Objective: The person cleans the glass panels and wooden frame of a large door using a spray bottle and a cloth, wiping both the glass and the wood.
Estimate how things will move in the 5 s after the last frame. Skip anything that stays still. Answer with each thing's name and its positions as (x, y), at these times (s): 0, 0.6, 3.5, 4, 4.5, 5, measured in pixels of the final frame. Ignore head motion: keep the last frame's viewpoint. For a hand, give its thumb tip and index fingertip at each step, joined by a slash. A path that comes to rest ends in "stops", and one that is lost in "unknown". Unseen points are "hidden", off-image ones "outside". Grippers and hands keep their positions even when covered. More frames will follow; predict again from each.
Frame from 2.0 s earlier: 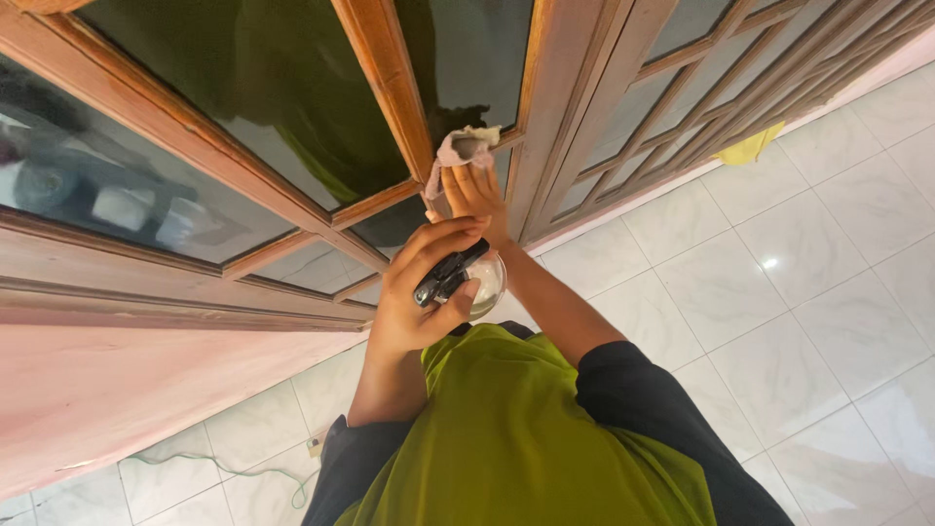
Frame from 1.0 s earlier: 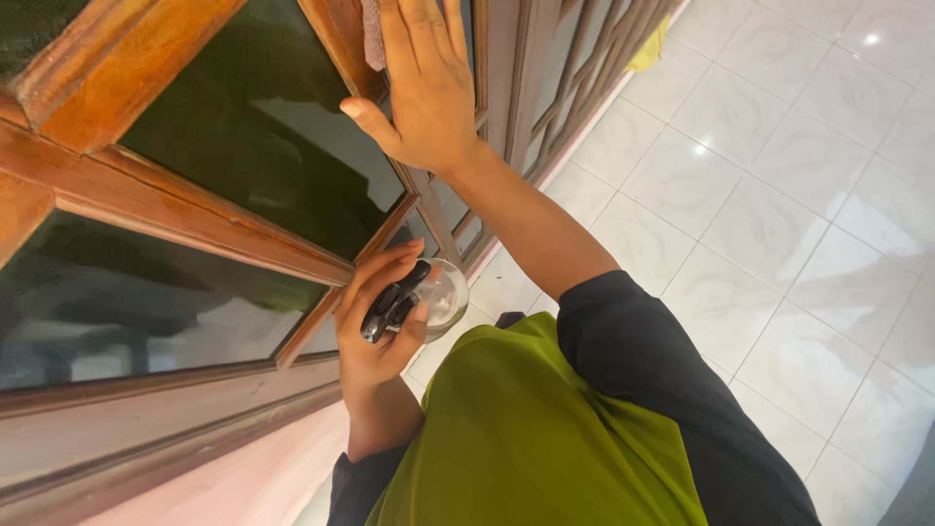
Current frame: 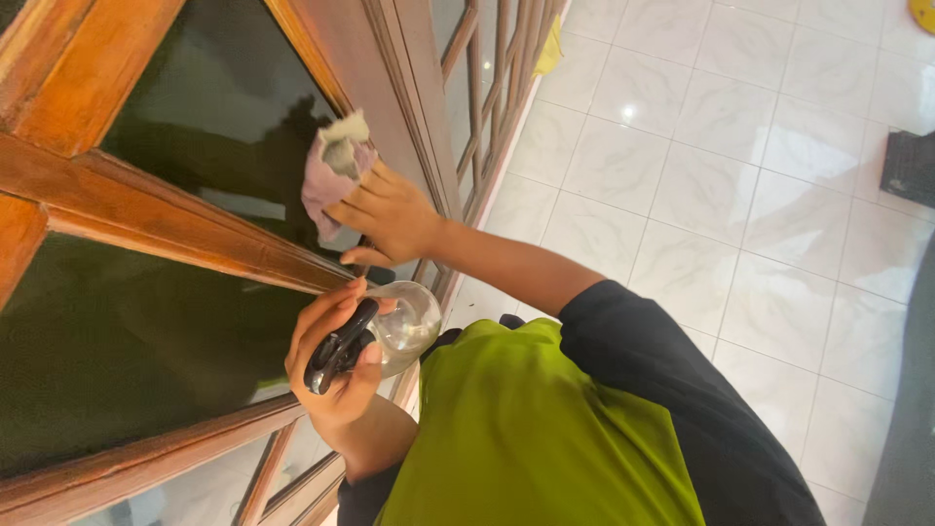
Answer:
clear spray bottle with black trigger: (380, 332) (393, 310) (481, 298) (510, 266) (510, 277) (518, 272)
pink cleaning cloth: (336, 175) (361, 162) hidden (415, 113) (433, 141) (435, 134)
left hand: (373, 342)/(346, 304) (389, 321)/(364, 279) (486, 300)/(458, 275) (514, 265)/(488, 237) (516, 274)/(489, 244) (528, 271)/(499, 241)
right hand: (339, 260)/(323, 196) (361, 246)/(354, 196) unknown

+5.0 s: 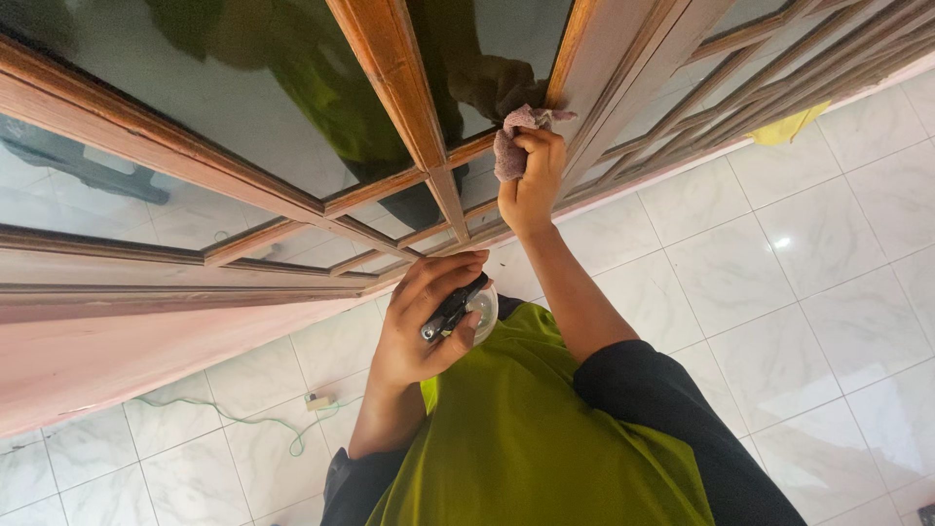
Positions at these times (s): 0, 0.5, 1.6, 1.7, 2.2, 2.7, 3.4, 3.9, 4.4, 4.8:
clear spray bottle with black trigger: (466, 308) (442, 324) (451, 326) (459, 321) (463, 294) (426, 291) (408, 296) (420, 299) (425, 298) (423, 290)
pink cleaning cloth: (522, 134) (494, 205) (473, 167) (469, 175) (486, 200) (545, 146) (512, 152) (499, 186) (501, 199) (517, 150)
left hand: (476, 315)/(473, 270) (447, 326)/(439, 286) (457, 331)/(450, 288) (466, 326)/(463, 283) (468, 301)/(476, 257) (429, 300)/(436, 255) (411, 301)/(405, 260) (426, 299)/(421, 262) (432, 298)/(427, 259) (431, 297)/(425, 254)
right hand: (510, 156)/(515, 141) (511, 198)/(502, 185) (429, 212)/(465, 166) (428, 213)/(465, 170) (485, 194)/(481, 184) (512, 181)/(527, 156) (525, 153)/(511, 143) (540, 171)/(494, 172) (534, 177)/(495, 176) (514, 158)/(518, 139)

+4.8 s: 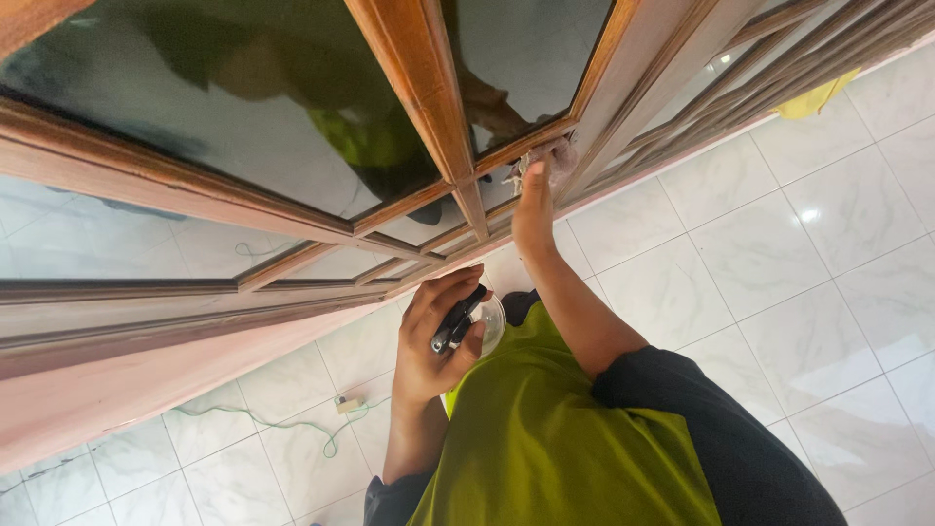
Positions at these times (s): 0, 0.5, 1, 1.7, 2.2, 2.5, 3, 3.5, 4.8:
clear spray bottle with black trigger: (472, 319) (467, 326) (420, 344) (439, 340) (512, 341) (496, 353) (429, 319) (383, 287) (511, 268)
pink cleaning cloth: (541, 161) (500, 181) (550, 185) (531, 216) (494, 232) (510, 213) (494, 200) (509, 182) (527, 174)
left hand: (479, 324)/(470, 284) (475, 328)/(467, 284) (427, 347)/(421, 311) (449, 346)/(448, 308) (522, 344)/(512, 307) (503, 352)/(490, 317) (437, 322)/(427, 283) (397, 292)/(397, 253) (516, 272)/(514, 233)
right hand: (540, 171)/(539, 148) (462, 226)/(493, 176) (493, 218)/(521, 185) (539, 214)/(552, 205) (507, 208)/(498, 204) (503, 229)/(521, 199) (484, 213)/(494, 204) (492, 195)/(526, 179) (531, 170)/(543, 160)

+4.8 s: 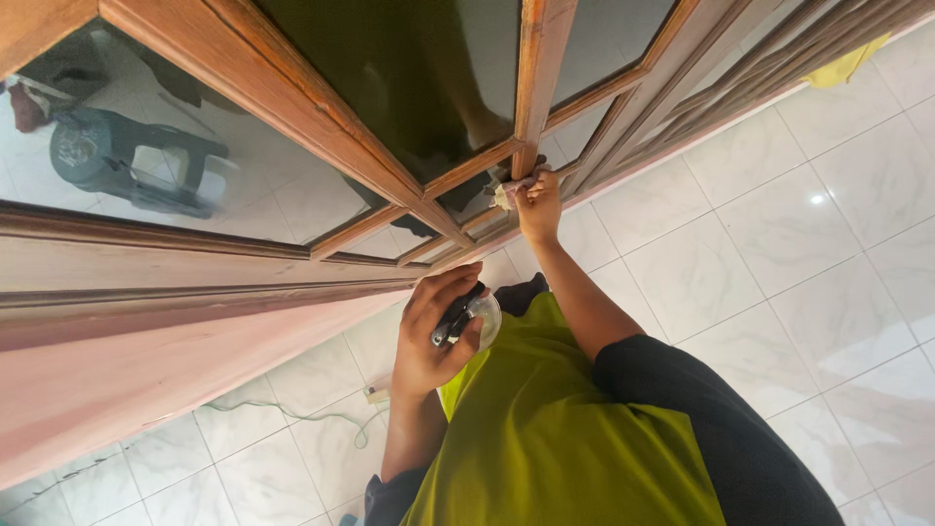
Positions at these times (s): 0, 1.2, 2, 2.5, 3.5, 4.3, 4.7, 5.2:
clear spray bottle with black trigger: (470, 316) (422, 285) (452, 247) (431, 257) (402, 259) (438, 268) (439, 274) (449, 284)
pink cleaning cloth: (516, 190) (460, 196) (511, 193) (484, 161) (494, 187) (586, 118) (535, 145) (510, 171)
left hand: (478, 319)/(472, 280) (431, 290)/(434, 249) (454, 258)/(467, 213) (437, 264)/(439, 222) (408, 263)/(410, 223) (440, 275)/(455, 235) (443, 281)/(461, 242) (458, 289)/(469, 248)
right hand: (520, 186)/(532, 175) (455, 207)/(468, 182) (509, 199)/(507, 189) (437, 198)/(467, 162) (497, 164)/(513, 164) (569, 133)/(591, 113) (521, 167)/(536, 144) (483, 200)/(506, 169)

